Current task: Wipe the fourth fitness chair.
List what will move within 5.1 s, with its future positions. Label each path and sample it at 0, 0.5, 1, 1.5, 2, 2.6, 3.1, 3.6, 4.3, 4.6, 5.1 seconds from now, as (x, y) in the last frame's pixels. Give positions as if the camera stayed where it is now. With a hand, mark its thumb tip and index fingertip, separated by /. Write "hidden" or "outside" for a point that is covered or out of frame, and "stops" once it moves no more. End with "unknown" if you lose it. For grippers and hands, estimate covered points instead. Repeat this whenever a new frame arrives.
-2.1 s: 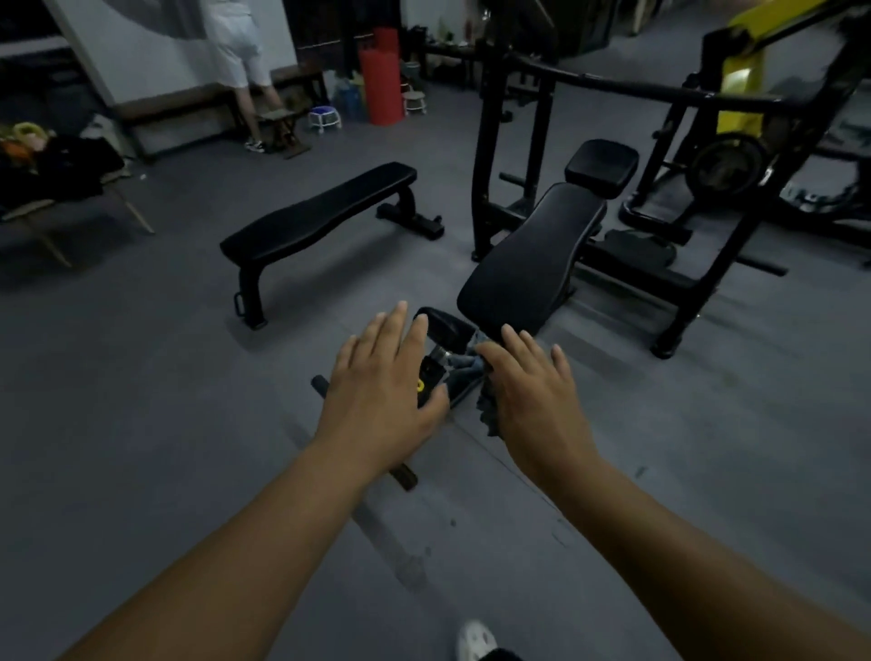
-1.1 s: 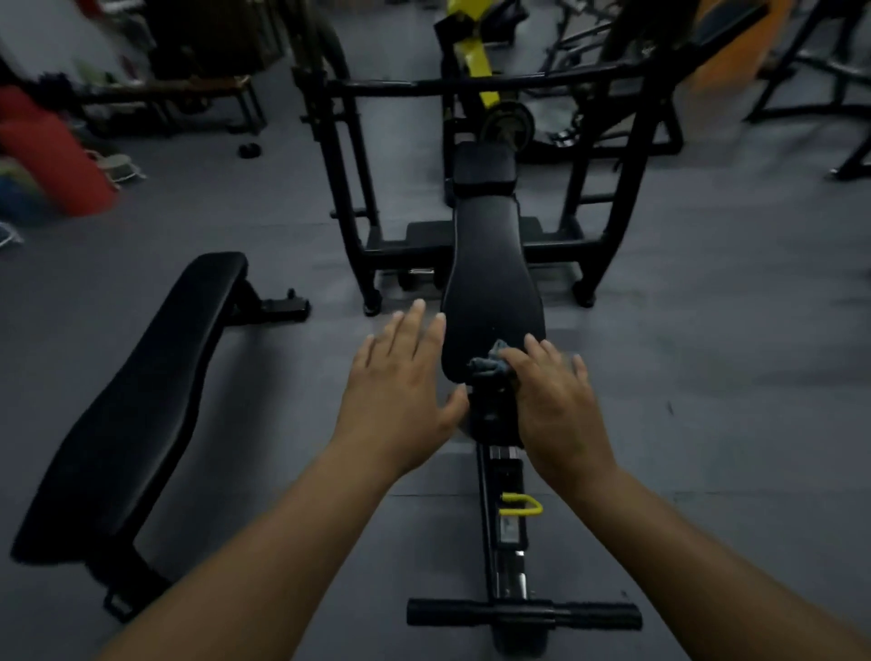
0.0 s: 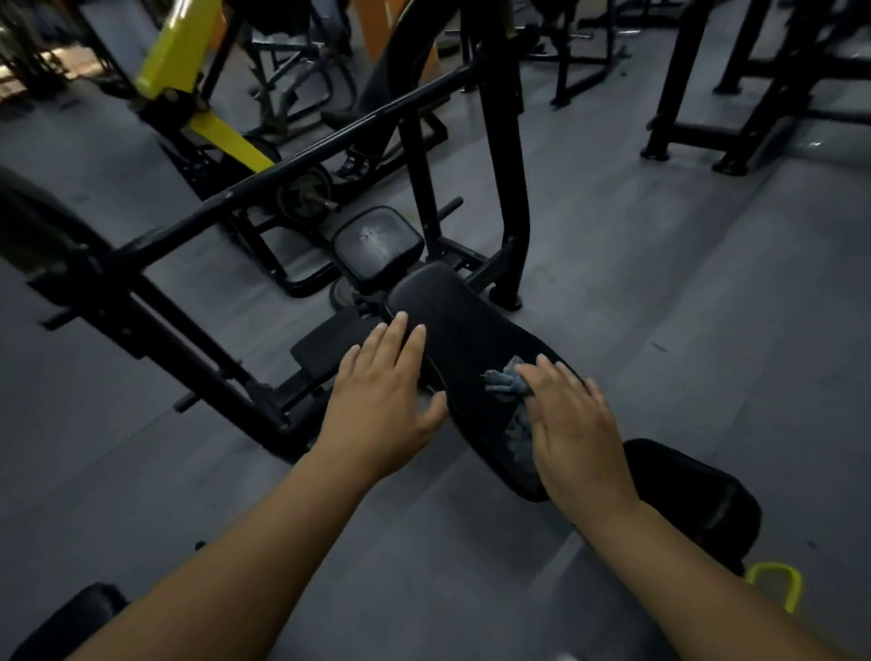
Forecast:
blue-gray cleaning cloth: (516, 402) (414, 257) (389, 225) (390, 223) (376, 221) (367, 243) (402, 227) (392, 237) (420, 243) (423, 269) (420, 293)
left hand: (445, 385)/(418, 314) (384, 253)/(374, 211) (370, 223)/(368, 193) (357, 228)/(363, 205) (345, 225)/(355, 207) (343, 228)/(351, 210) (357, 232)/(367, 218) (366, 243)/(377, 236) (382, 249)/(394, 241) (393, 258)/(405, 250) (407, 273)/(421, 269)
right hand: (533, 402)/(520, 368) (425, 258)/(421, 242) (395, 223)/(395, 216) (384, 217)/(398, 210) (362, 217)/(378, 208) (365, 249)/(373, 234) (391, 227)/(412, 222) (379, 240)/(392, 229) (422, 240)/(425, 238) (408, 265)/(422, 259) (406, 297)/(420, 285)

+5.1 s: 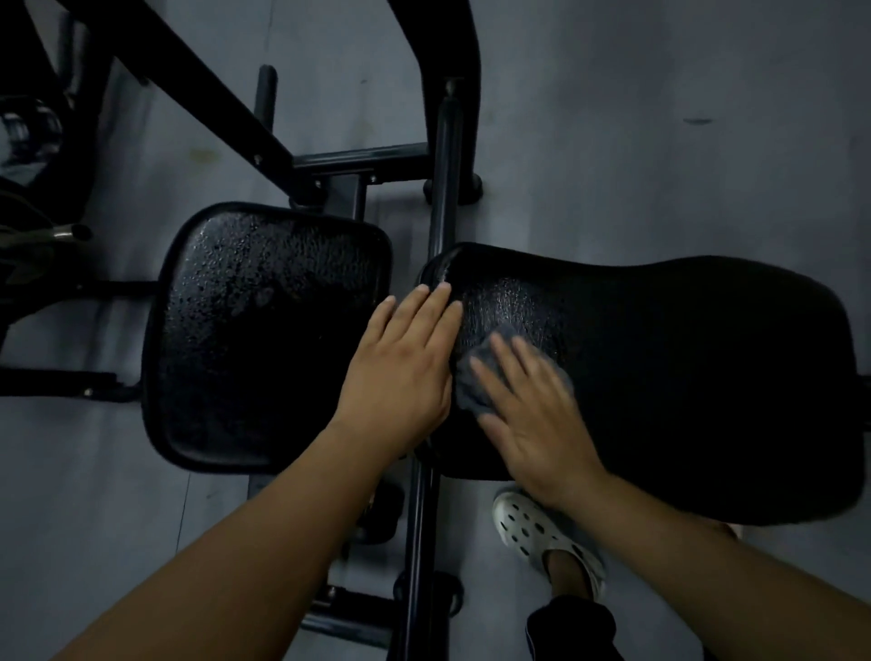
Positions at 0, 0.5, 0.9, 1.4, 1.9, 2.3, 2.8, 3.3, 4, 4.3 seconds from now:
blue-gray cleaning cloth: (504, 373) (564, 323) (592, 336) (636, 313) (633, 381) (641, 386) (675, 438) (737, 397) (758, 466) (730, 458)
left hand: (444, 358)/(446, 310) (480, 360)/(477, 306) (516, 362)/(515, 308) (562, 370)/(555, 315) (591, 371)/(579, 320) (593, 369)/(585, 316) (606, 384)/(597, 338) (681, 425)/(659, 375) (695, 443)/(670, 382) (705, 451)/(679, 385)
right hand: (482, 410)/(478, 352) (554, 348)/(557, 301) (580, 362)/(585, 315) (618, 321)/(630, 284) (604, 411)/(604, 361) (620, 418)/(615, 369) (670, 467)/(654, 420) (738, 415)/(723, 372) (761, 448)/(739, 400) (748, 433)/(755, 400)

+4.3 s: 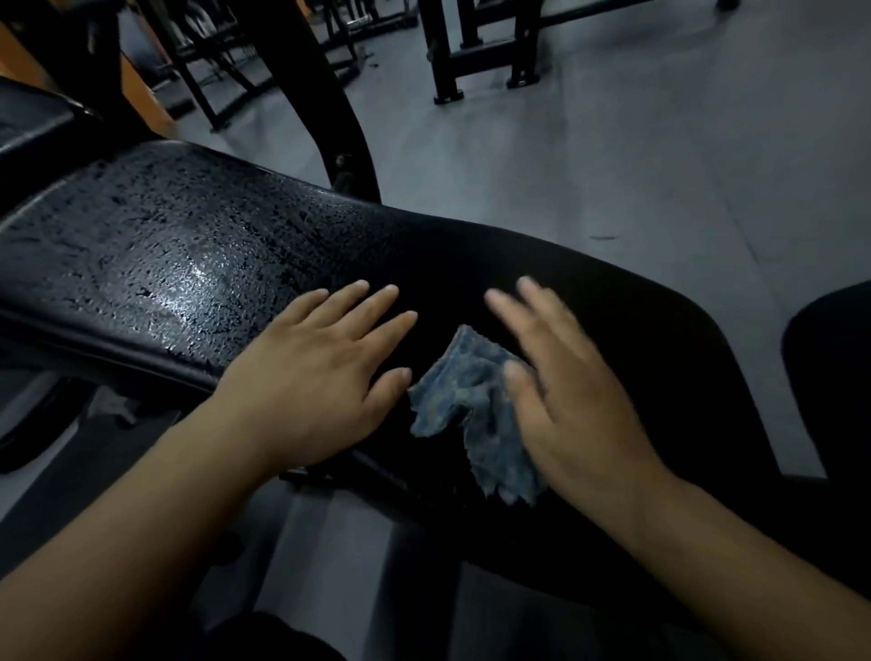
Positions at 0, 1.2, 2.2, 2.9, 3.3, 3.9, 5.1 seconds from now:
blue-gray cleaning cloth: (476, 406) (465, 237) (610, 318) (620, 504) (665, 526) (676, 396) (589, 278)
left hand: (410, 366)/(415, 304) (447, 305)/(441, 260) (549, 335)/(532, 288) (549, 348)/(534, 309) (603, 459)/(580, 402) (684, 464)/(645, 383) (610, 363)/(588, 294)
right hand: (496, 361)/(480, 290) (460, 241)/(462, 209) (628, 324)/(599, 294) (664, 553)/(602, 480) (698, 556)/(650, 479) (681, 430)/(658, 367) (587, 289)/(588, 255)

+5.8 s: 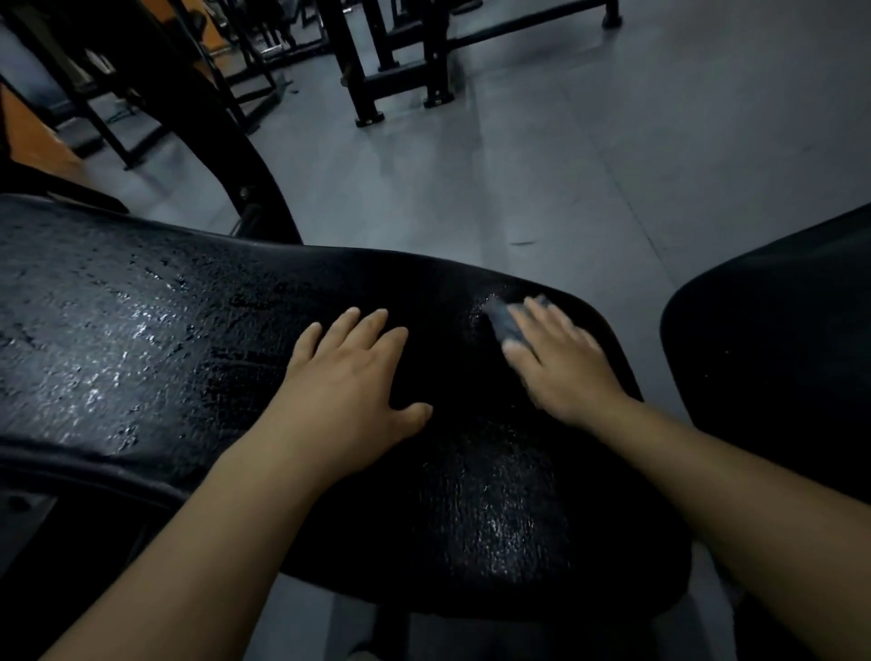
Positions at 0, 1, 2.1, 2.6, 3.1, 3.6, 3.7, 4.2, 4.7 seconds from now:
blue-gray cleaning cloth: (513, 326) (436, 403) (448, 382) (457, 407) (474, 340) (458, 285) (423, 282) (388, 312) (446, 342)
left hand: (435, 397)/(409, 310) (437, 457)/(412, 336) (418, 447)/(404, 359) (421, 409)/(409, 342) (413, 374)/(404, 323) (411, 365)/(401, 315) (409, 364)/(397, 312) (387, 366)/(364, 301) (370, 374)/(355, 312)
right hand: (503, 340)/(509, 302) (426, 465)/(410, 402) (453, 417)/(435, 361) (472, 447)/(440, 392) (484, 368)/(465, 319) (451, 290)/(453, 255) (414, 297)/(416, 258) (400, 341)/(375, 299) (459, 364)/(433, 320)

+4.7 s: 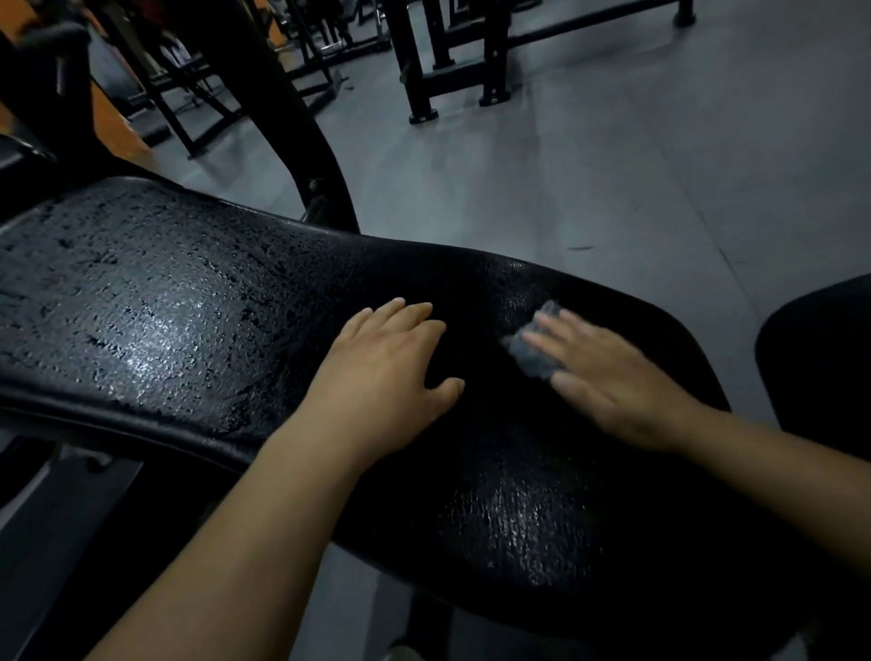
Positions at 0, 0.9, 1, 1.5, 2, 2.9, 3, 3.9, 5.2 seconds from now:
blue-gray cleaning cloth: (538, 346) (489, 425) (469, 475) (469, 454) (473, 292) (423, 256) (404, 282) (398, 326) (366, 352)
left hand: (464, 373)/(448, 309) (445, 377)/(445, 323) (439, 377)/(444, 324) (406, 356)/(421, 305) (419, 353)/(427, 302) (405, 352)/(394, 323) (400, 354)/(388, 325) (311, 323)/(313, 272) (240, 313)/(279, 273)
right hand: (552, 370)/(524, 322) (488, 467)/(462, 398) (477, 541)/(444, 464) (494, 496)/(456, 431) (466, 302)/(463, 265) (417, 264)/(421, 235) (405, 296)/(396, 257) (414, 349)/(379, 288) (370, 368)/(373, 302)

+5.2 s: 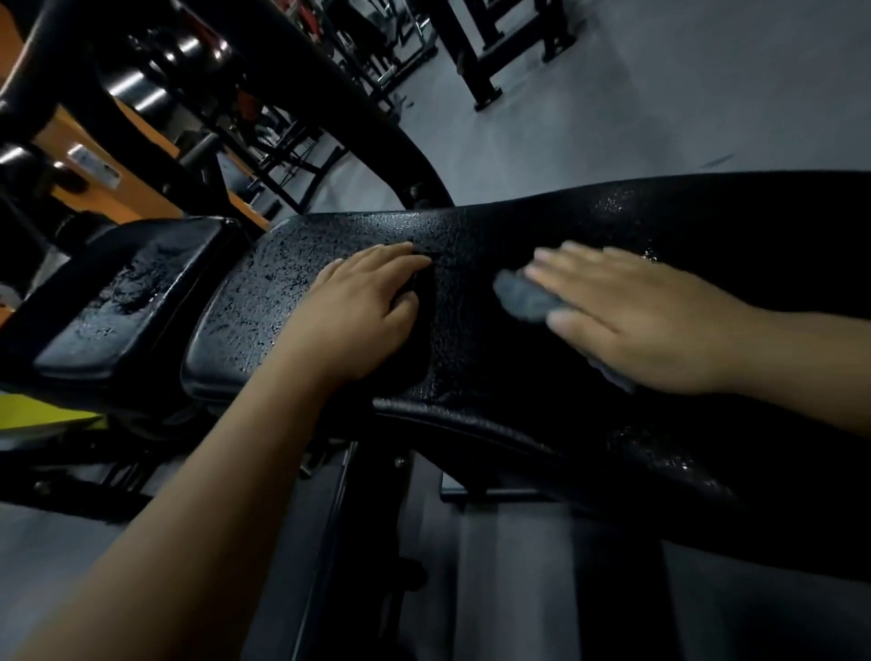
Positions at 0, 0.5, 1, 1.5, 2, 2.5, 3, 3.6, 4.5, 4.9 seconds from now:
blue-gray cleaning cloth: (536, 301) (468, 230) (439, 231) (433, 267) (396, 286) (413, 305) (343, 263) (321, 305) (340, 256) (305, 231)
left hand: (413, 294)/(430, 254) (412, 292)/(420, 252) (416, 288)/(419, 248) (395, 279)/(396, 248) (350, 277)/(360, 241) (329, 292)/(336, 257) (279, 295)/(295, 259) (268, 292)/(279, 259) (238, 280)/(259, 253) (234, 282)/(258, 246)
right hand: (550, 311)/(526, 254) (460, 238)/(472, 193) (424, 258)/(431, 205) (424, 291)/(399, 243) (405, 296)/(385, 246) (422, 315)/(401, 266) (334, 281)/(335, 239) (324, 307)/(305, 266) (329, 271)/(360, 245) (293, 242)/(325, 223)

